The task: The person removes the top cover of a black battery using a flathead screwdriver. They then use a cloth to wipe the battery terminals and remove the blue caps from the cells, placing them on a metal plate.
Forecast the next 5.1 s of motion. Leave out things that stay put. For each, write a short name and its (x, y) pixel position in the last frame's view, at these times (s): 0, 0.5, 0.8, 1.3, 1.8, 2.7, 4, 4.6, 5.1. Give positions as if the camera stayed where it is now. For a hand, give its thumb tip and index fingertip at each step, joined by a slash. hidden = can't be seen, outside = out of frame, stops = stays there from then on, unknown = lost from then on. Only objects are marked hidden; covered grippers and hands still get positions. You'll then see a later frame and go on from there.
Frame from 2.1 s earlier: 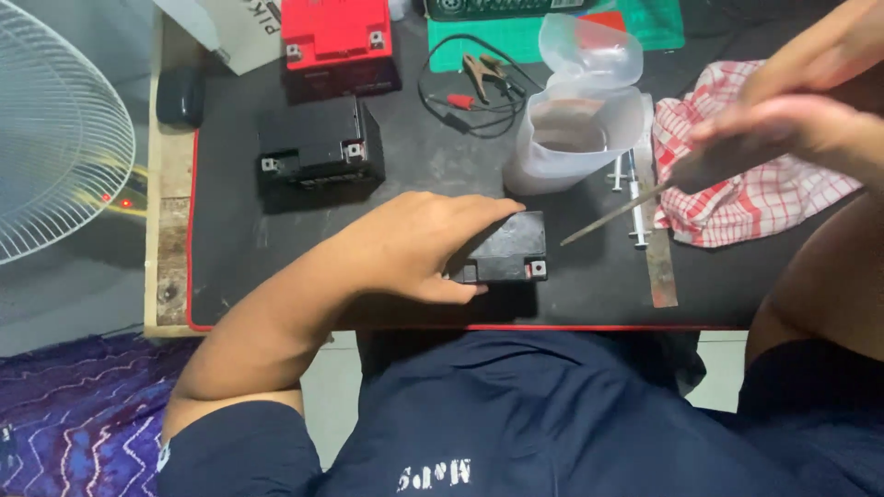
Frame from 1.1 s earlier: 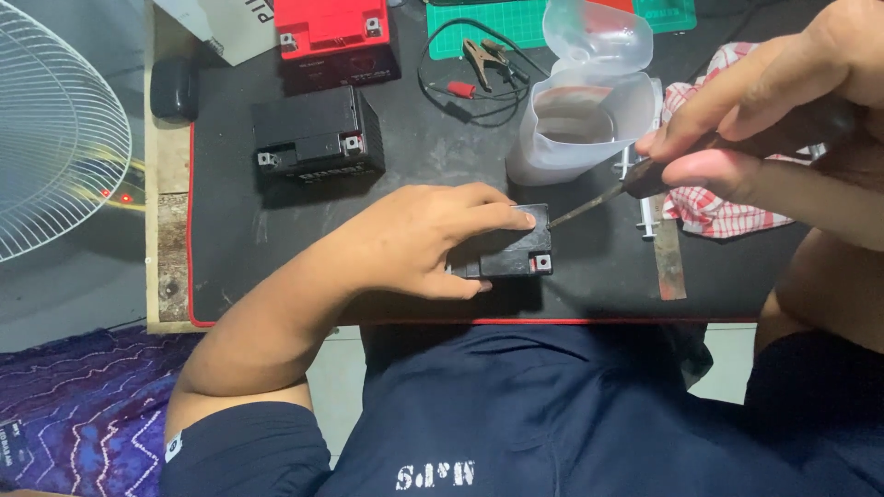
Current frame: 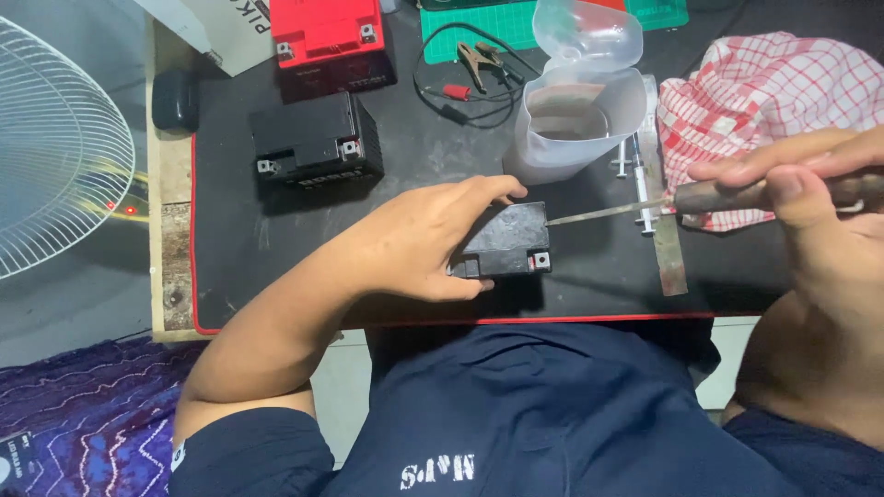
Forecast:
wooden-handled flathead screwdriver: (698, 197) (693, 217) (648, 222) (698, 200) (606, 252) (683, 218) (700, 206) (659, 216) (701, 208)
left hand: (482, 284)/(517, 195) (483, 285)/(517, 197) (485, 284)/(518, 197) (489, 282)/(519, 195) (491, 283)/(520, 196) (494, 207)/(522, 202) stops
right hand: (785, 164)/(805, 168) (793, 215)/(778, 208) (708, 227)/(686, 227) (800, 159)/(821, 161) (736, 254)/(734, 236) (881, 245)/(800, 261) (816, 186)/(798, 167) (666, 218)/(668, 208) (800, 185)/(749, 198)

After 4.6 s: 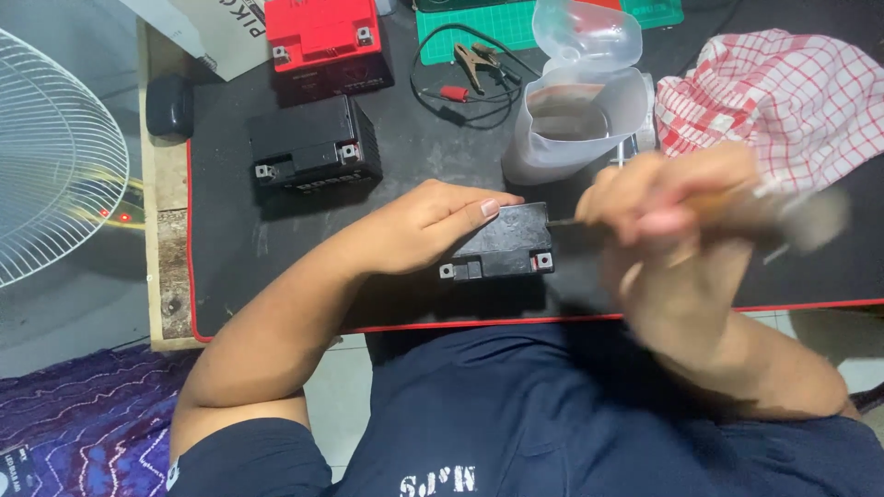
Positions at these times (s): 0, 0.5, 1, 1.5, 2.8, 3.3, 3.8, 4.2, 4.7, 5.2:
wooden-handled flathead screwdriver: (656, 214) (696, 206) (678, 218) (659, 241) (663, 210) (705, 196) (677, 248) (650, 266) (673, 256) (691, 235)
right hand: (663, 216)/(665, 206) (794, 181)/(743, 195) (786, 197)/(747, 207) (705, 255)/(719, 228) (740, 211)/(724, 200) (734, 189)/(733, 179) (666, 273)/(693, 239) (637, 293)/(651, 259) (666, 280)/(694, 242) (706, 234)/(749, 208)

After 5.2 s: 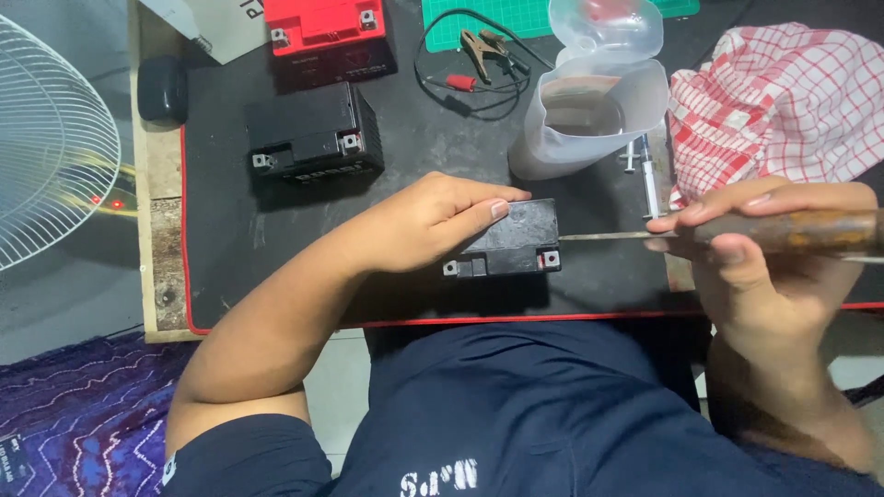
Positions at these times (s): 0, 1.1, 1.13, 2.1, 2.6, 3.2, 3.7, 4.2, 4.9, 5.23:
wooden-handled flathead screwdriver: (704, 236) (652, 254) (644, 249) (679, 202) (704, 218) (707, 214) (719, 276) (672, 319) (658, 309) (639, 334)
left hand: (502, 205)/(528, 201) (502, 204)/(527, 199) (502, 204)/(526, 198) (503, 196)/(531, 205) (509, 214)/(530, 204) (506, 245)/(526, 199) (499, 223)/(524, 199) (495, 220)/(523, 199) (492, 217)/(523, 200) (496, 213)/(524, 198)
right hand: (721, 236)/(767, 209) (644, 269)/(664, 241) (657, 261)/(683, 231) (682, 209)/(724, 178) (714, 214)/(722, 198) (722, 206)/(735, 194) (737, 283)/(783, 260) (630, 336)/(714, 311) (622, 321)/(657, 289) (580, 347)/(613, 334)

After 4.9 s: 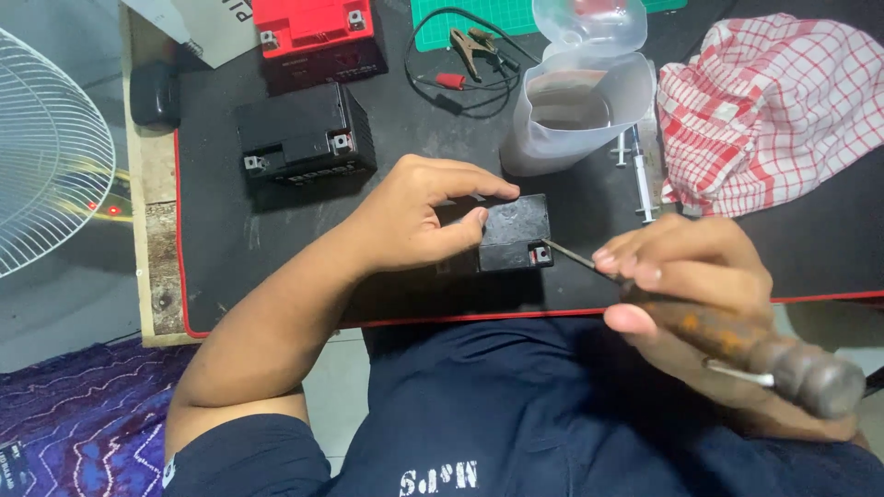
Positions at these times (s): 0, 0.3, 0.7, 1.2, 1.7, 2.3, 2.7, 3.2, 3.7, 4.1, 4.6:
wooden-handled flathead screwdriver: (646, 301) (627, 326) (551, 357) (613, 353) (670, 339) (761, 326) (793, 340) (748, 323) (722, 341) (710, 329) (703, 323)
black battery with scuffed top: (497, 235) (496, 234) (497, 235) (496, 236) (495, 234) (537, 234) (539, 233) (534, 240) stops
left hand: (482, 214)/(513, 196) (486, 209)/(514, 194) (486, 200)/(515, 195) (489, 202)/(514, 196) (459, 291)/(520, 181) (506, 279)/(551, 187) (515, 286)/(553, 186) (503, 289)/(554, 196) (497, 302)/(551, 196) (500, 297)/(544, 195) (502, 221)/(540, 199)
right hand: (611, 314)/(644, 281) (568, 340)/(602, 327) (501, 404)/(528, 374) (595, 405)/(585, 368) (647, 364)/(640, 352) (824, 384)/(737, 326) (812, 361)/(754, 334) (794, 376)/(772, 336) (753, 379)/(728, 345) (737, 365)/(700, 318) (715, 354)/(713, 327)

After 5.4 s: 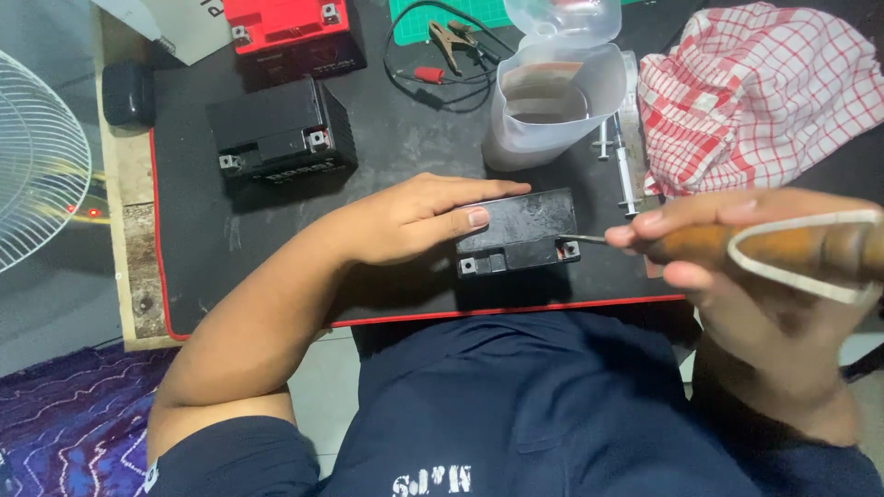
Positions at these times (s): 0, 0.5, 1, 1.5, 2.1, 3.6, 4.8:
wooden-handled flathead screwdriver: (670, 247) (595, 370) (675, 252) (609, 365) (634, 360) (712, 299) (729, 208)
left hand: (482, 215)/(522, 190) (487, 220)/(525, 188) (482, 213)/(524, 190) (492, 237)/(528, 184) (491, 256)/(529, 186) stops
right hand: (679, 277)/(712, 247) (597, 376)/(592, 364) (674, 277)/(713, 233) (598, 382)/(635, 413) (624, 384)/(667, 375) (711, 316)/(728, 287) (759, 210)/(735, 197)

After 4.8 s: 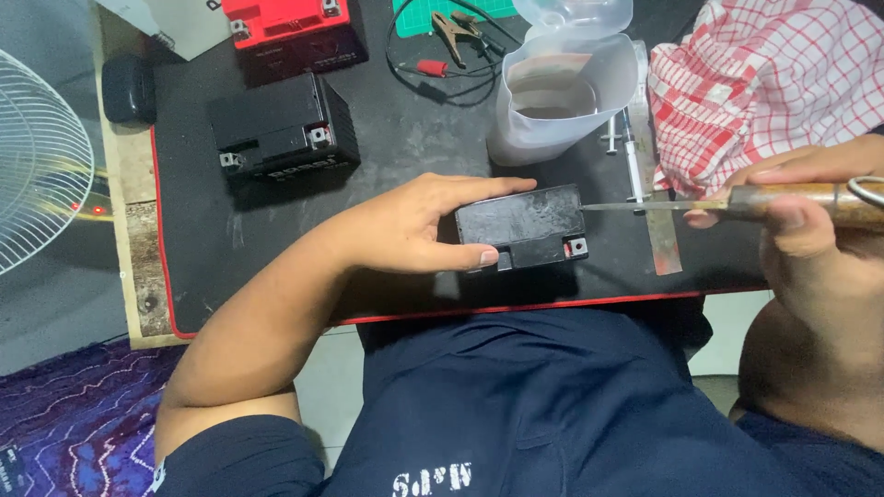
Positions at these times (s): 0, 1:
wooden-handled flathead screwdriver: (739, 203) (488, 269)
black battery with scuffed top: (521, 229) (503, 218)
right hand: (770, 205)/(746, 192) (478, 283)/(493, 242)

